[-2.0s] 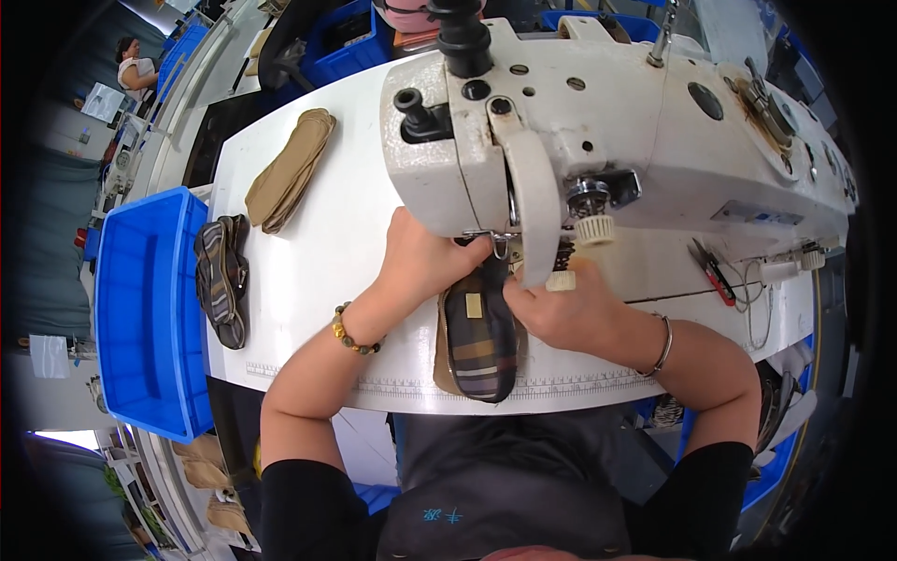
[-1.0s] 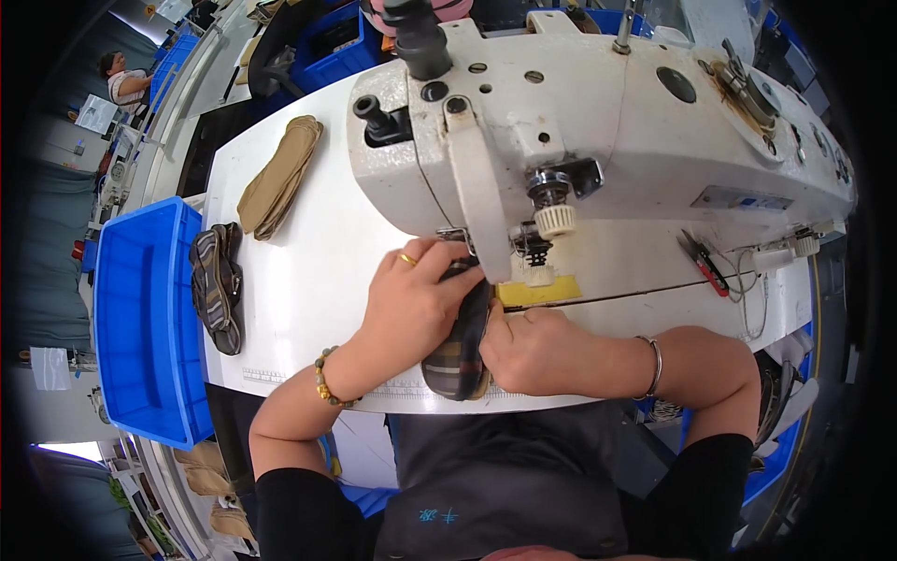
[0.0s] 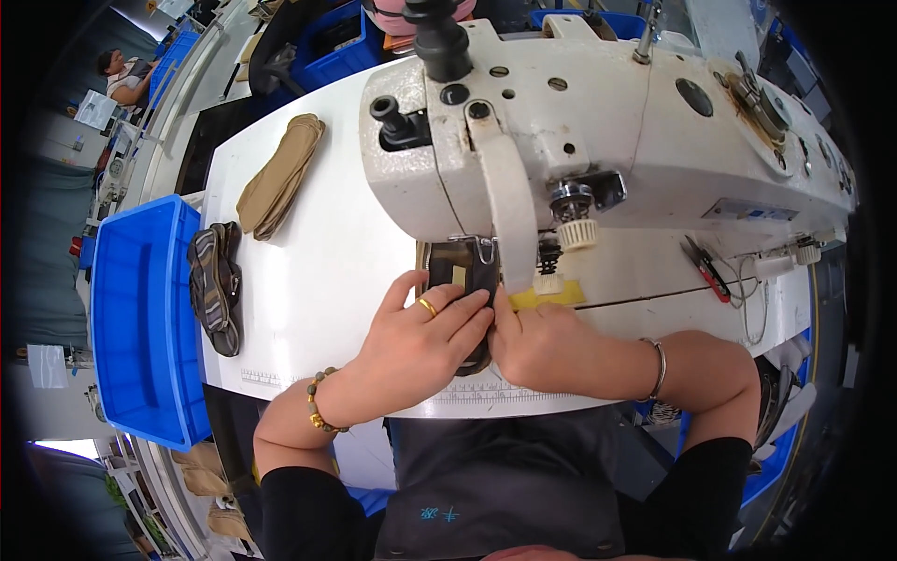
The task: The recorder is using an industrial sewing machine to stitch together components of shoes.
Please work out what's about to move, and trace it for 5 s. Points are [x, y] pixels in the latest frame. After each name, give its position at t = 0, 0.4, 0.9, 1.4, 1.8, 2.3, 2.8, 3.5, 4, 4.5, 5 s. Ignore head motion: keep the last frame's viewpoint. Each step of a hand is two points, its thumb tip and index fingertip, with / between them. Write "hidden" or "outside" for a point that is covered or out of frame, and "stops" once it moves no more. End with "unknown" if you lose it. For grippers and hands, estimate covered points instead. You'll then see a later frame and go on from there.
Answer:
plaid fabric shoe piece with tan lining: [455, 292] [457, 290] [458, 271] [453, 255] [450, 252] [469, 257] [472, 256] [477, 261] [483, 264] [480, 268] [468, 258]
left hand: [460, 342]/[482, 311] [464, 348]/[482, 314] [466, 319]/[487, 290] [473, 310]/[487, 287] [479, 305]/[492, 282] [459, 280]/[470, 258] [460, 260]/[462, 250] [478, 288]/[481, 260] [473, 284]/[479, 263] [470, 285]/[479, 266] [465, 261]/[472, 240]
right hand: [514, 343]/[511, 324] [515, 382]/[516, 358] [511, 353]/[511, 343] [511, 343]/[503, 322] [507, 338]/[501, 320] [519, 284]/[519, 281] [508, 268]/[513, 275] [506, 279]/[507, 274] [538, 276]/[545, 273] [516, 287]/[505, 270] [511, 276]/[512, 267]

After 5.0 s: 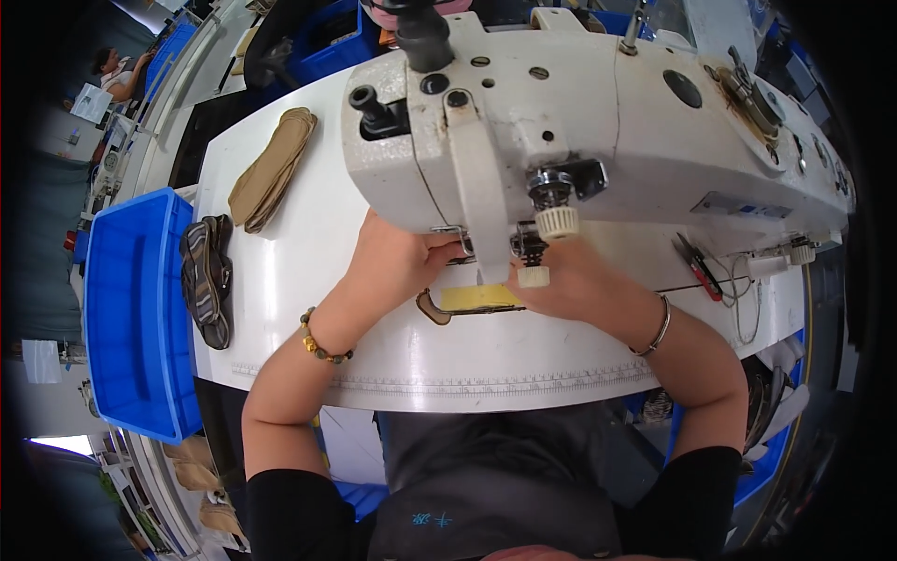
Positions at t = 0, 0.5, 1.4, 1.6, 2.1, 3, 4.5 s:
plaid fabric shoe piece with tan lining: [460, 252] [457, 255] [456, 253] [456, 253] [460, 252] [460, 251] [404, 256]
left hand: [457, 256]/[464, 234] [460, 252]/[455, 223] [459, 251]/[457, 224] [459, 246]/[459, 221] [468, 250]/[465, 215] [464, 249]/[468, 213] [467, 242]/[473, 218]
right hand: [502, 272]/[503, 262] [510, 291]/[528, 280] [505, 282]/[521, 274] [498, 285]/[507, 275] [494, 277]/[495, 270] [500, 280]/[495, 265] [510, 299]/[491, 278]

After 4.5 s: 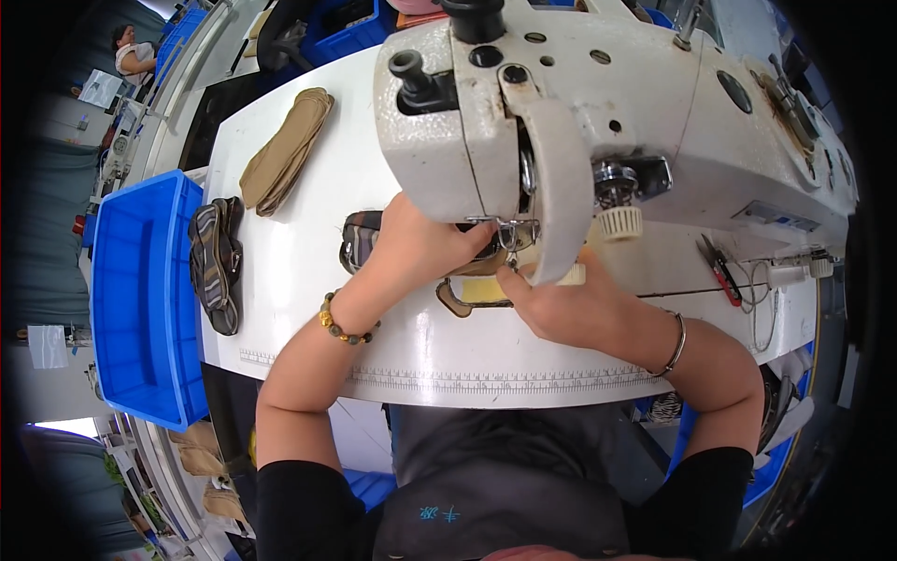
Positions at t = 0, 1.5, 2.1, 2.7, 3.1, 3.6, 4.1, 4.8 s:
plaid fabric shoe piece with tan lining: [421, 244] [428, 262] [430, 263] [431, 261] [431, 261] [428, 268] [426, 290] [442, 298]
left hand: [488, 231]/[493, 206] [474, 268]/[500, 249] [479, 272]/[493, 254] [479, 265]/[498, 243] [475, 259]/[489, 244] [474, 260]/[483, 248] [469, 259]/[470, 248] [469, 257]/[465, 250]
right hand: [529, 292]/[511, 269] [515, 305]/[517, 300] [512, 293]/[514, 290] [510, 309]/[499, 284] [516, 295]/[500, 274] [518, 296]/[501, 273] [511, 293]/[494, 269] [506, 296]/[500, 280]

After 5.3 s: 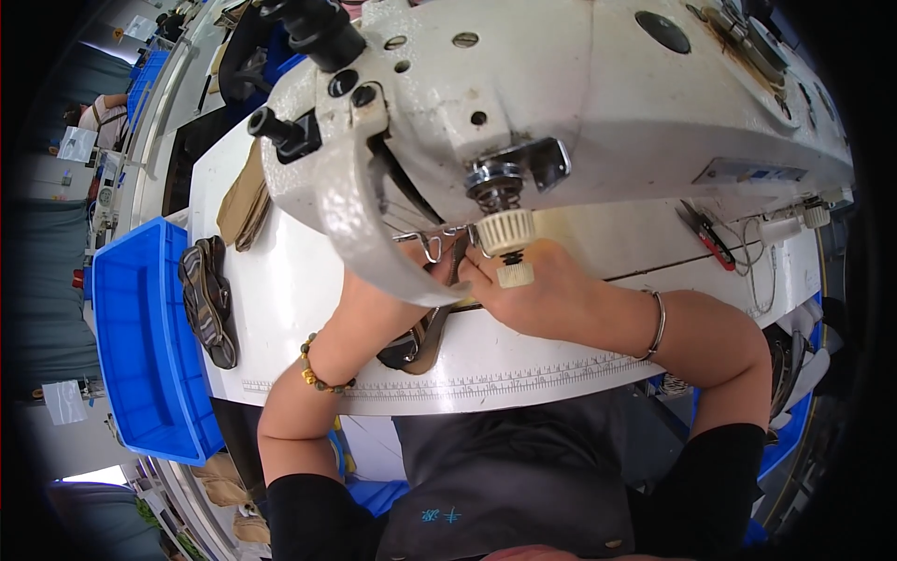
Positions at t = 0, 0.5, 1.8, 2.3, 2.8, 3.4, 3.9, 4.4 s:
plaid fabric shoe piece with tan lining: [423, 311] [429, 309] [460, 299] [462, 276] [452, 271] [435, 255] [434, 253] [455, 249]
left hand: [434, 258]/[434, 250] [420, 243]/[419, 234] [447, 287]/[465, 255] [454, 308]/[469, 292] [448, 266]/[460, 246] [439, 307]/[465, 275] [454, 309]/[466, 287] [455, 311]/[475, 292]
right hand: [477, 288]/[475, 281] [479, 285]/[481, 276] [503, 323]/[510, 312] [505, 348]/[501, 322] [500, 315]/[507, 310] [502, 323]/[508, 312] [498, 335]/[499, 317] [499, 340]/[490, 317]

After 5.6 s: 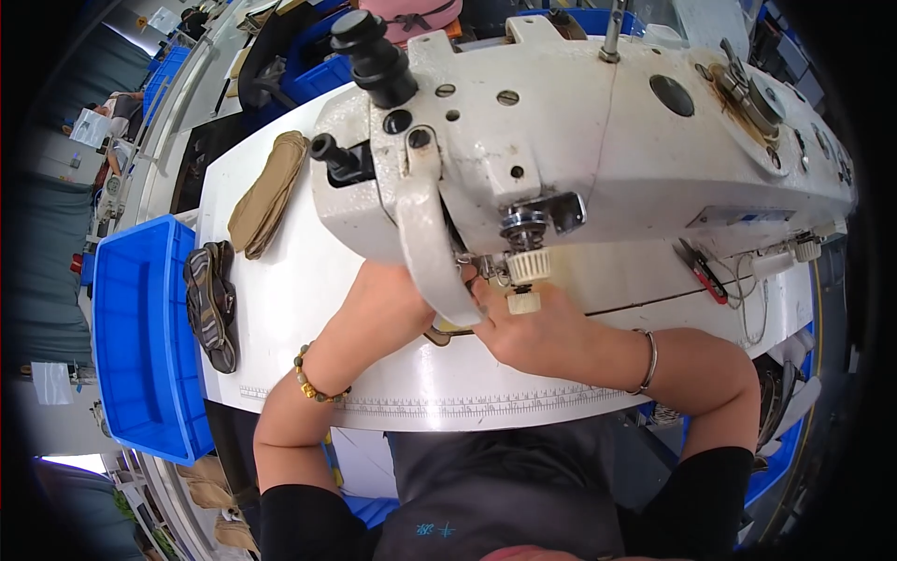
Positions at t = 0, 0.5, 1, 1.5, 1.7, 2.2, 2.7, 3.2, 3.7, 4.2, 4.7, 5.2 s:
plaid fabric shoe piece with tan lining: hidden [376, 264] [378, 263] [407, 240] [409, 238] [395, 245] [394, 239] [393, 241] [388, 255] stops
left hand: [439, 289]/[464, 277] [437, 295]/[449, 287] [453, 293]/[448, 282] [434, 306]/[446, 279] [433, 297]/[444, 278] [442, 293]/[456, 279] [441, 293]/[451, 282] [442, 295]/[452, 284] [444, 293]/[460, 276] stops
right hand: [494, 328]/[501, 327] [493, 310]/[489, 299] [493, 299]/[485, 290] [489, 301]/[492, 298] [494, 294]/[497, 287] [485, 284]/[491, 282] [488, 285]/[494, 283] [494, 292]/[500, 294] [496, 296]/[497, 293] [494, 294]/[498, 297] [495, 289]/[498, 292] [504, 291]/[500, 290]

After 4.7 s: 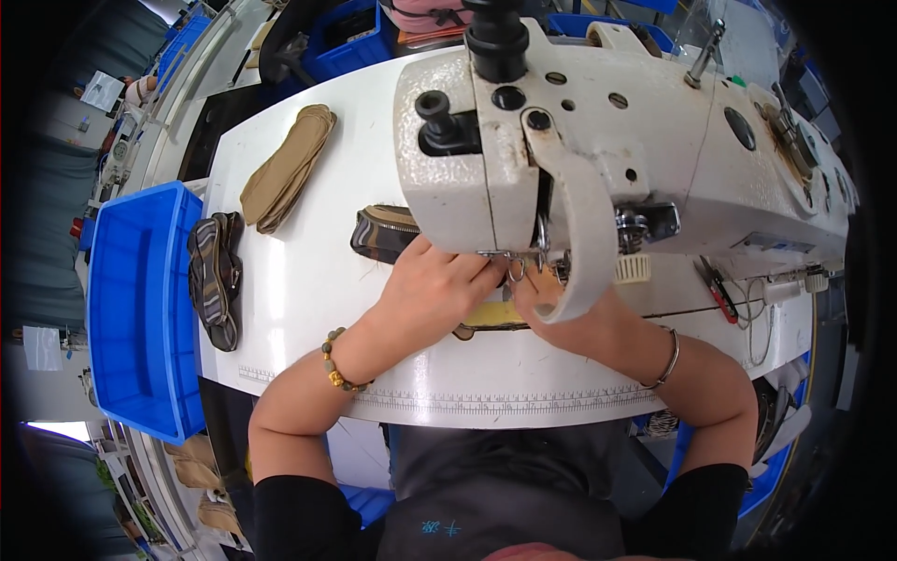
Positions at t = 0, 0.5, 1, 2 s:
plaid fabric shoe piece with tan lining: [421, 241] [419, 239] [420, 237] [752, 430]
left hand: [477, 286]/[491, 270] [472, 288]/[486, 268] [475, 269]/[485, 253] [319, 253]/[306, 227]
right hand: [520, 286]/[523, 289] [529, 289]/[525, 288] [529, 285]/[525, 273] [766, 476]/[779, 443]

